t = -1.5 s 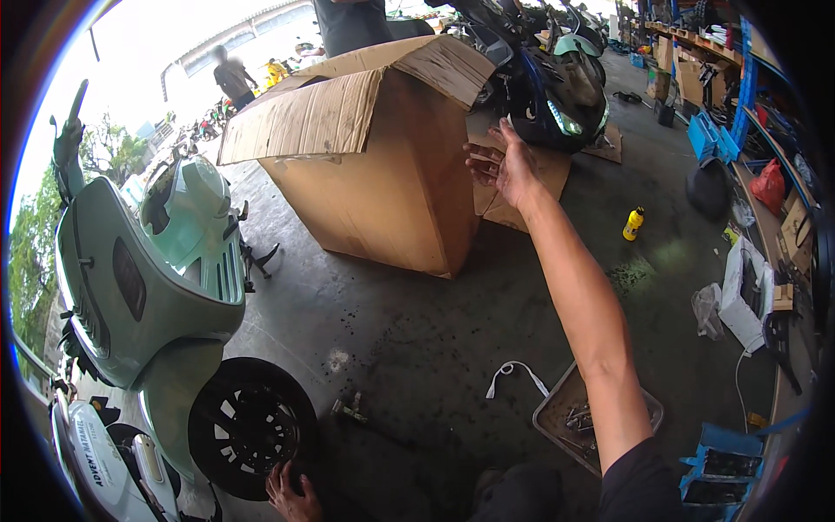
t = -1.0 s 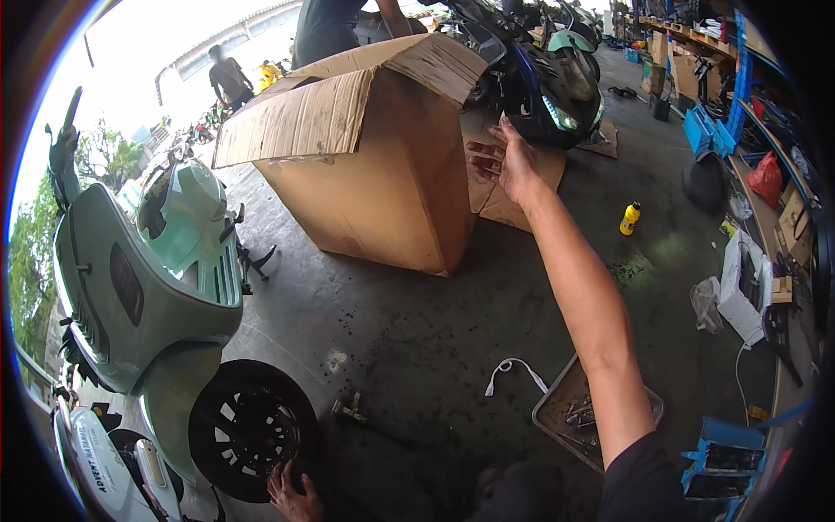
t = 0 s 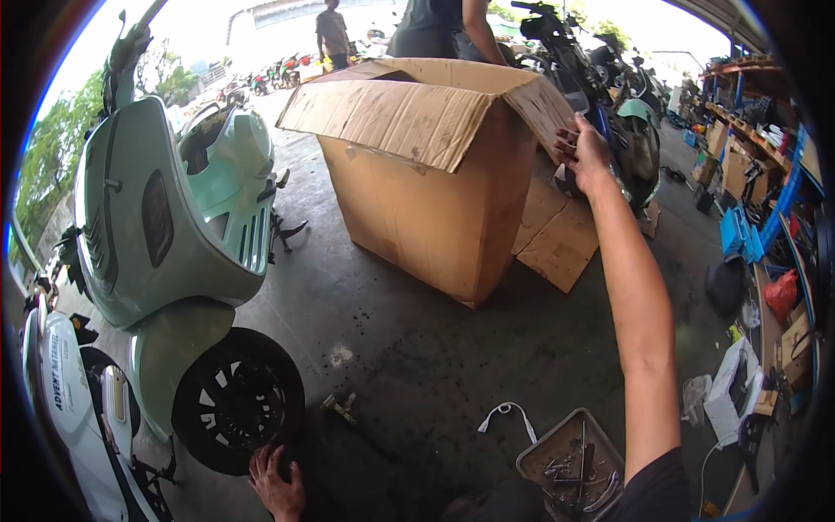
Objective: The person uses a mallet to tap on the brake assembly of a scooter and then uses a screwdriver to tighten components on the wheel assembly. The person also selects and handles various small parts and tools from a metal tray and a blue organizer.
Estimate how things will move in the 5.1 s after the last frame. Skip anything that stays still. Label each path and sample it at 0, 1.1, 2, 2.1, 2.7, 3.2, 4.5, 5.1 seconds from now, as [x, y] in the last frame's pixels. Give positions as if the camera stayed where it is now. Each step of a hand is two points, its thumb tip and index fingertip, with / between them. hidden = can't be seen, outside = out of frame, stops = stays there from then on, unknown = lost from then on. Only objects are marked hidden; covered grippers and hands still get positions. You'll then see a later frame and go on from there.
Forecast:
long silver hex key: hidden hidden [325, 392] [317, 396] [302, 389] [305, 388] [301, 394] [304, 398]
left hand: [293, 469]/[280, 452] [249, 511]/[230, 496] [313, 392]/[322, 386] [309, 389]/[318, 383] [294, 379]/[304, 378] [299, 382]/[300, 378] [291, 386]/[291, 383] [291, 395]/[294, 390]
right hand: [577, 115]/[567, 122] [555, 46]/[561, 57] [338, 381]/[339, 379] [333, 393]/[333, 390] [316, 397]/[313, 390] [317, 393]/[318, 387] [313, 408]/[320, 425] [318, 397]/[317, 412]

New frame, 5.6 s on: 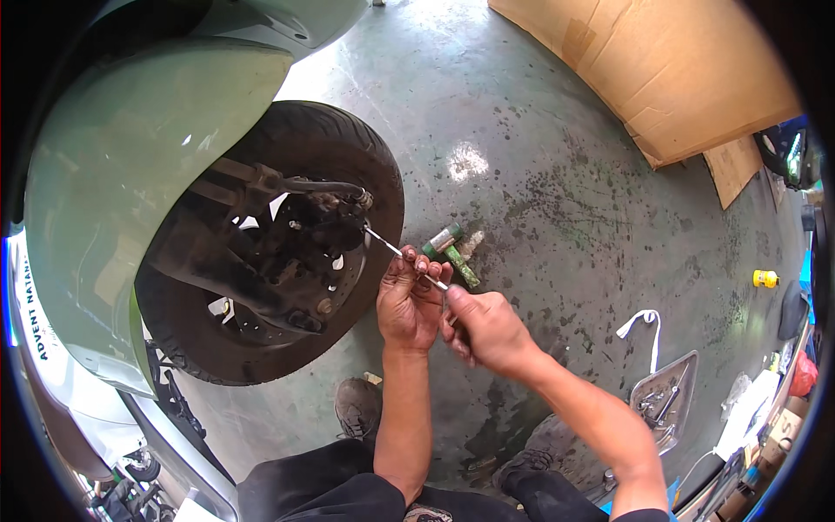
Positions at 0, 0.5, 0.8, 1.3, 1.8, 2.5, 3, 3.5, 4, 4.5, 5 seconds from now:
left hand: [402, 261]/[408, 257] [402, 253]/[409, 249] [396, 255]/[406, 250] [395, 249]/[405, 245] [392, 247]/[404, 240] [393, 247]/[403, 239] [394, 245]/[403, 237] [390, 241]/[399, 233] [385, 242]/[396, 234] [383, 251]/[392, 248] [382, 248]/[394, 241]
right hand: [448, 292]/[452, 332] [480, 269]/[468, 308] [454, 306]/[489, 300] [444, 315]/[476, 307] [473, 272]/[469, 305] [447, 294]/[462, 327] [457, 311]/[483, 297] [463, 313]/[486, 297] [468, 301]/[465, 286] [439, 314]/[467, 300] [447, 298]/[453, 308]

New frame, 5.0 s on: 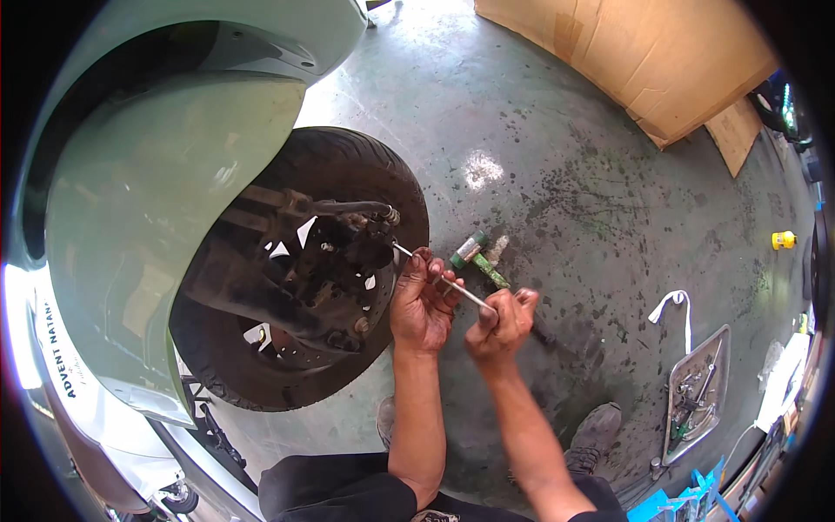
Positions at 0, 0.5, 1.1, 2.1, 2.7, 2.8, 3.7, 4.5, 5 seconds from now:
long silver hex key: [444, 278] [457, 268] [469, 259] [447, 268] [446, 262] [445, 263] [463, 216] [440, 191] [427, 196]
left hand: [412, 261]/[424, 253] [436, 246]/[442, 243] [445, 239]/[452, 239] [413, 247]/[422, 242] [416, 245]/[424, 240] [415, 248]/[423, 243] [452, 267]/[475, 254] [416, 295]/[429, 289] [421, 288]/[434, 280]
right hand: [482, 301]/[488, 311] [494, 308]/[510, 296] [510, 310]/[521, 311] [478, 310]/[494, 290] [491, 268]/[491, 295] [494, 269]/[490, 297] [446, 263]/[442, 254] [429, 257]/[416, 247] [425, 256]/[422, 254]

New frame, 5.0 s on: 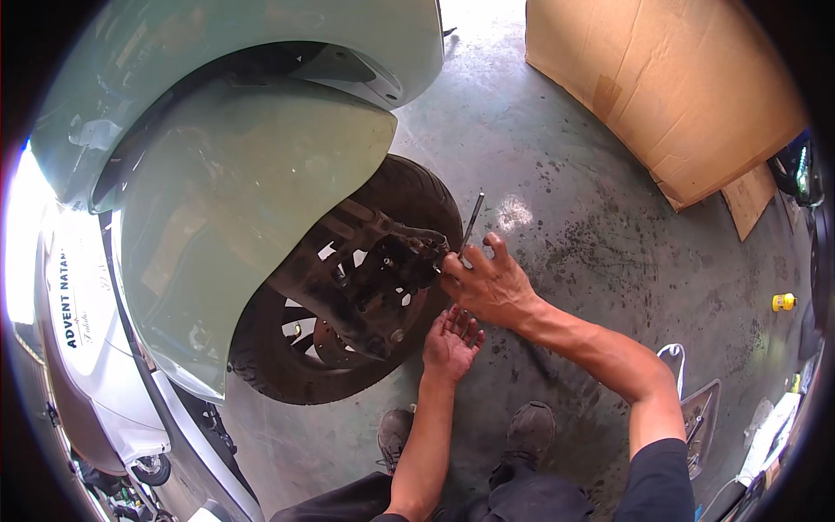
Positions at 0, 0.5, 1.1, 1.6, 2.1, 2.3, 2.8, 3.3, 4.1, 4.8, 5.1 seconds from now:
long silver hex key: [468, 232] [460, 225] [461, 233] [435, 280] [474, 388] [470, 398] [461, 356] [509, 274] [479, 235] [453, 271] [429, 319]
left hand: [444, 313]/[457, 308] [442, 311]/[455, 305] [444, 288]/[450, 280] [442, 301]/[435, 285] [455, 327]/[450, 307] [441, 335]/[438, 322] [425, 336]/[425, 324] [373, 395]/[377, 392] [274, 346]/[226, 348] stops
right hand: [458, 285]/[456, 283] [466, 283]/[454, 275] [469, 240]/[460, 222] [439, 336]/[432, 327] [466, 376]/[461, 362] [477, 386]/[463, 373] [470, 368]/[462, 357] [466, 282]/[471, 279] [461, 278]/[453, 273] [461, 277]/[454, 269] [443, 279]/[431, 294]

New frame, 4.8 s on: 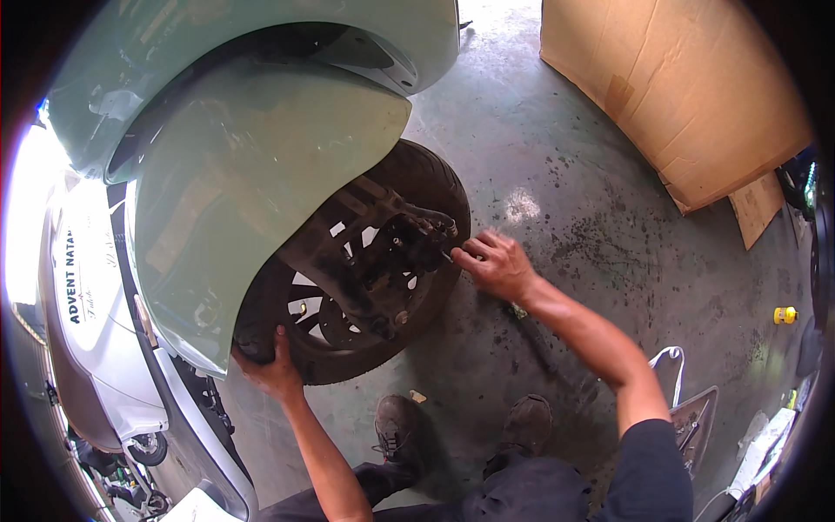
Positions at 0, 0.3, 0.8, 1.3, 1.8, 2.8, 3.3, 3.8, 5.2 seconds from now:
long silver hex key: [457, 258] [431, 305] [491, 241] [479, 212] [485, 213] [483, 246] [485, 217] [482, 218] [489, 221]
right hand: [465, 265]/[458, 257] [447, 266]/[434, 280] [469, 276]/[460, 267] [464, 264]/[454, 257] [465, 263]/[454, 254] [469, 269]/[460, 262] [468, 267]/[459, 260] [466, 261]/[454, 254] [465, 266]/[459, 260]

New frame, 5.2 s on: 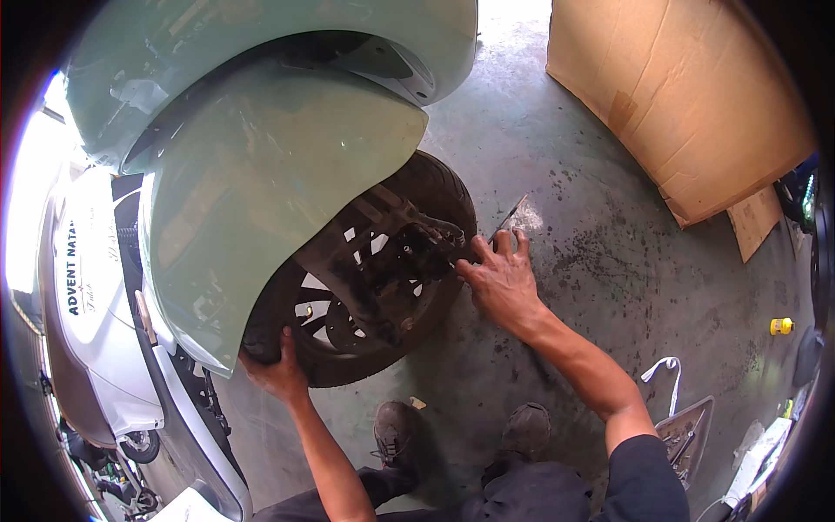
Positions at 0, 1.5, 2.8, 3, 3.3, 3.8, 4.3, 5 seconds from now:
long silver hex key: [497, 231] [497, 244] [604, 363] [670, 444] hidden hidden hidden hidden
green mallet with black grip: [533, 337] [533, 337] [533, 337] [533, 337] [533, 337] [523, 323] [542, 265] [514, 242]
left hand: [282, 328]/[236, 327] [284, 329]/[231, 337] [260, 318]/[224, 330] [273, 312]/[237, 311] [262, 319]/[222, 327] [438, 283]/[467, 264] [417, 266]/[441, 240] [423, 267]/[436, 239]
right hand: [473, 274]/[467, 268] [471, 276]/[461, 267] [583, 373]/[584, 371] [657, 444]/[660, 443] [651, 432]/[661, 427] [521, 331]/[530, 317] [560, 264]/[552, 279] [549, 204]/[539, 233]

